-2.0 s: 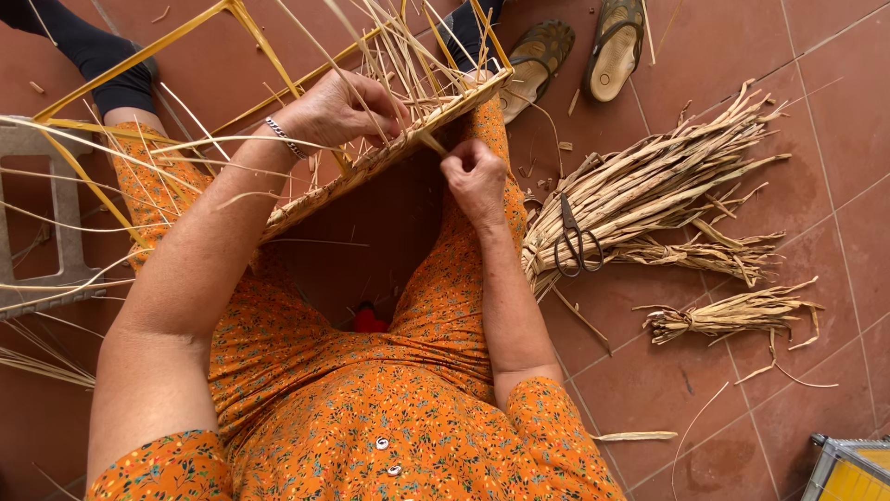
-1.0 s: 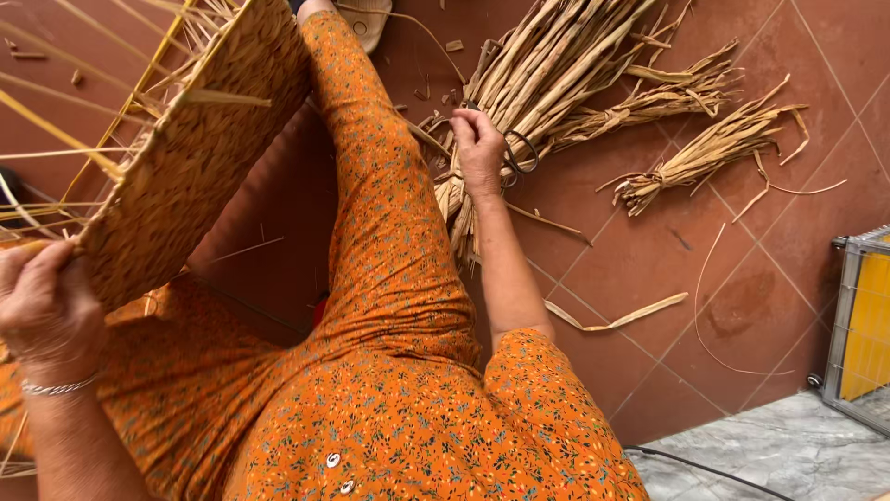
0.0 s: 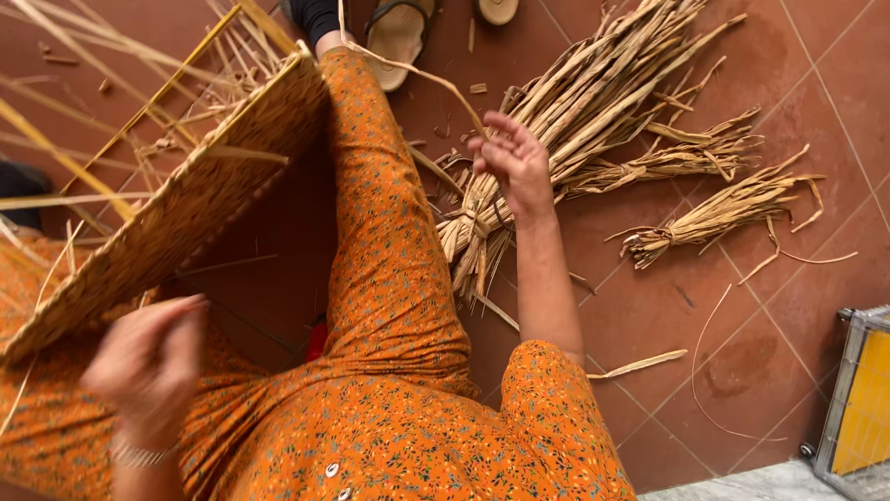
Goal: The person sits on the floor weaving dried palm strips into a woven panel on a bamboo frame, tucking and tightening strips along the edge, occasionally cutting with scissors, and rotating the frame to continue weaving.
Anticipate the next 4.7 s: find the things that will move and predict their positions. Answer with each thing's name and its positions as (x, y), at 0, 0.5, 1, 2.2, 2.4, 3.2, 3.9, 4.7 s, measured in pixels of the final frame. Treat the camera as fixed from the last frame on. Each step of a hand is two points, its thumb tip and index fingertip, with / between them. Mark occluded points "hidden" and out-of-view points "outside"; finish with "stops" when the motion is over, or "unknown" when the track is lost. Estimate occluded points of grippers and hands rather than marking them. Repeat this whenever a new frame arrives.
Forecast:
woven panel on yellow frame: (174, 209) (174, 209) (174, 209) (138, 249) (135, 246) (194, 202) (199, 209) (203, 203)
dried palm strip: (424, 75) (392, 208) (362, 218) (261, 137) (264, 138) (227, 101) (225, 102) (231, 84)
left hand: (183, 312)/(179, 302) (371, 200)/(385, 198) (248, 209)/(265, 205) (185, 140)/(188, 139) (207, 164)/(189, 149) (194, 95)/(190, 89) (211, 127)/(217, 118) (228, 128)/(215, 115)
right hand: (483, 144)/(484, 120) (456, 290)/(455, 289) (506, 281)/(502, 278) (269, 155)/(275, 142) (263, 147)/(270, 151) (234, 126)/(252, 127) (242, 129)/(262, 129) (237, 130)/(252, 120)

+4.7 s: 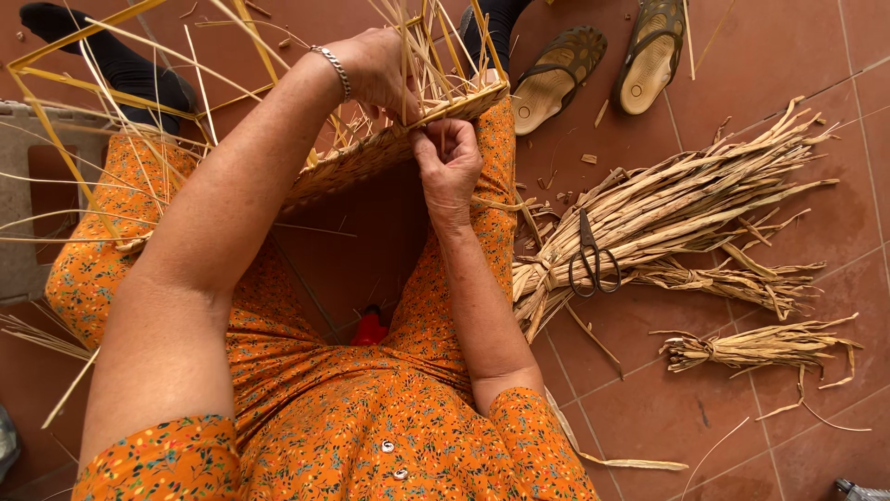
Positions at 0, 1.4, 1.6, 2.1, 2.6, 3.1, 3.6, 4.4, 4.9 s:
dried palm strip: (406, 84) (411, 117) (388, 92) (390, 89) (387, 91) (389, 88) (393, 97) (423, 137) (424, 142)
left hand: (411, 122)/(404, 108) (406, 126)/(414, 112) (407, 116)/(408, 111) (402, 96)/(417, 91) (407, 106)/(410, 107) (401, 112)/(410, 108) (401, 119)/(409, 114) (411, 130)/(410, 122) (402, 128)/(410, 121)
right hand: (417, 127)/(431, 123) (426, 112)/(430, 110) (430, 111)/(430, 108) (424, 125)/(435, 133) (423, 123)/(434, 133) (422, 125)/(433, 128) (421, 131)/(428, 127) (441, 153)/(439, 162) (440, 156)/(440, 169)

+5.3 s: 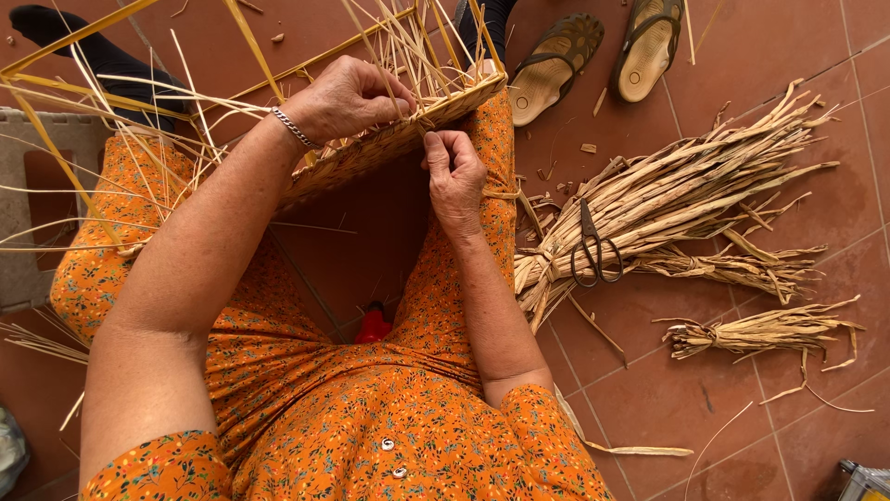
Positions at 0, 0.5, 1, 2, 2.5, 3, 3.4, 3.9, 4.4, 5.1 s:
dried palm strip: (424, 128) (435, 133) (456, 161) (427, 121) (433, 130) (405, 117) (418, 113) (430, 114) (409, 124) (461, 135)
left hand: (402, 107)/(409, 107) (408, 108)/(413, 105) (417, 113)/(407, 101) (424, 97)/(398, 59) (419, 113)/(409, 101) (415, 79)/(419, 68) (428, 101)/(421, 85) (428, 103)/(426, 80) (433, 106)/(433, 96) (426, 106)/(440, 102)
right hand: (429, 136)/(428, 148) (449, 147)/(454, 141) (497, 199)/(493, 179) (450, 142)/(448, 177) (432, 120)/(436, 118) (435, 114)/(442, 116) (436, 114)/(448, 117) (436, 113)/(447, 112) (432, 111)/(447, 106) (509, 165)/(511, 175)

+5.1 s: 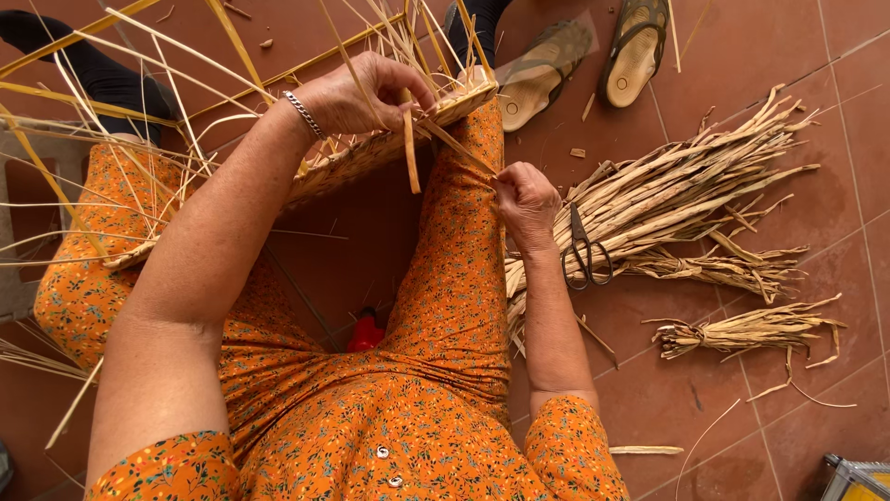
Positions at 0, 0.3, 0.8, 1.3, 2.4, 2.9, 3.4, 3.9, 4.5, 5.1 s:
dried palm strip: (452, 143) (466, 146) (481, 150) (456, 135) (430, 178) (443, 233) (476, 238) (449, 174) (421, 107) (459, 107)
left hand: (416, 116)/(430, 112) (412, 126)/(423, 118) (404, 132)/(419, 119) (406, 135)/(412, 120) (415, 122)/(412, 114) (416, 119)/(416, 112) (397, 80)/(415, 81) (426, 113)/(424, 95) (405, 74)/(403, 64) (426, 110)/(420, 92)
right hand: (499, 172)/(501, 182) (509, 166)/(515, 174) (554, 189)/(549, 171) (441, 133)/(454, 142) (425, 186)/(435, 198) (448, 257)/(438, 245) (507, 218)/(494, 239) (468, 139)/(461, 178) (435, 121)/(442, 120) (430, 114)/(441, 119)

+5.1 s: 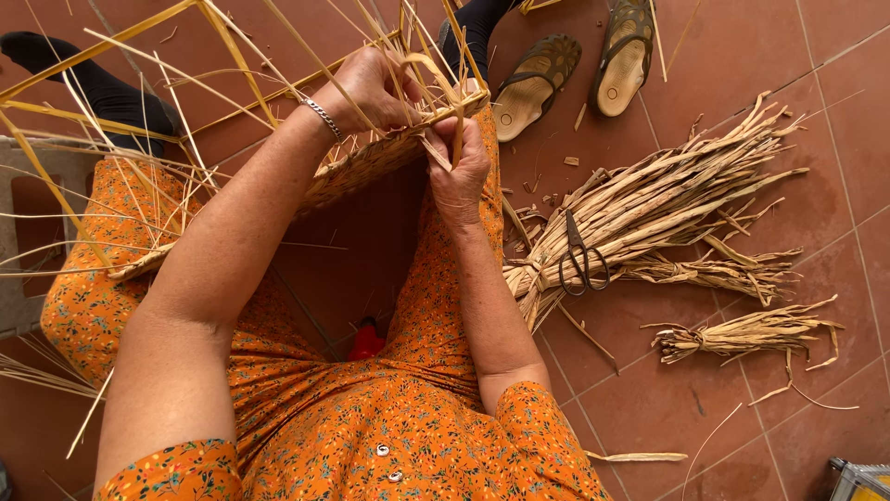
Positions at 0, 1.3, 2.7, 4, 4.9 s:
dried palm strip: (453, 118) (476, 170) (497, 184) (427, 129) (428, 130)
left hand: (422, 121)/(416, 104) (411, 151)/(418, 128) (401, 118)/(416, 106) (411, 89)/(416, 89) (438, 115)/(441, 97)
right hand: (426, 125)/(436, 130) (535, 215)/(535, 201) (530, 202)/(521, 188) (459, 124)/(463, 121) (434, 114)/(441, 113)

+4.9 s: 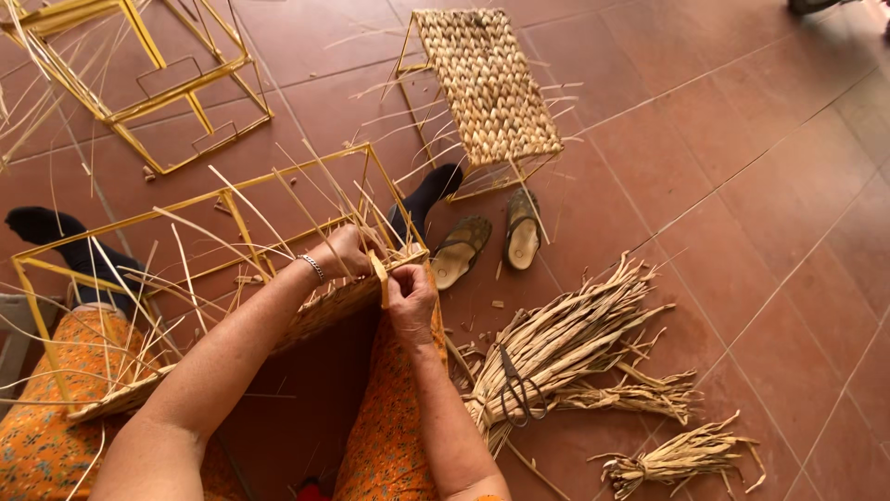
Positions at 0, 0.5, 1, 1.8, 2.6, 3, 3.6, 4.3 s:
woven panel on yellow frame: (278, 317) (290, 328) (284, 321) (295, 322) (299, 320) (309, 317) (294, 322) (300, 319)
dried palm strip: (381, 278) (372, 277) (414, 305) (390, 283) (436, 297) (444, 316) (392, 288) (370, 267)
left hand: (389, 268)/(391, 256) (388, 268)/(390, 259) (385, 262)/(391, 261) (382, 279)/(384, 267) (383, 262)/(385, 255) (403, 236)/(404, 236) (361, 266)/(392, 232) (381, 264)/(384, 257)
right hand: (385, 267)/(391, 266) (381, 273)/(387, 268) (433, 306)/(433, 312) (392, 286)/(393, 288) (449, 309)/(441, 293) (470, 303)/(463, 304) (407, 282)/(406, 296) (392, 276)/(398, 273)

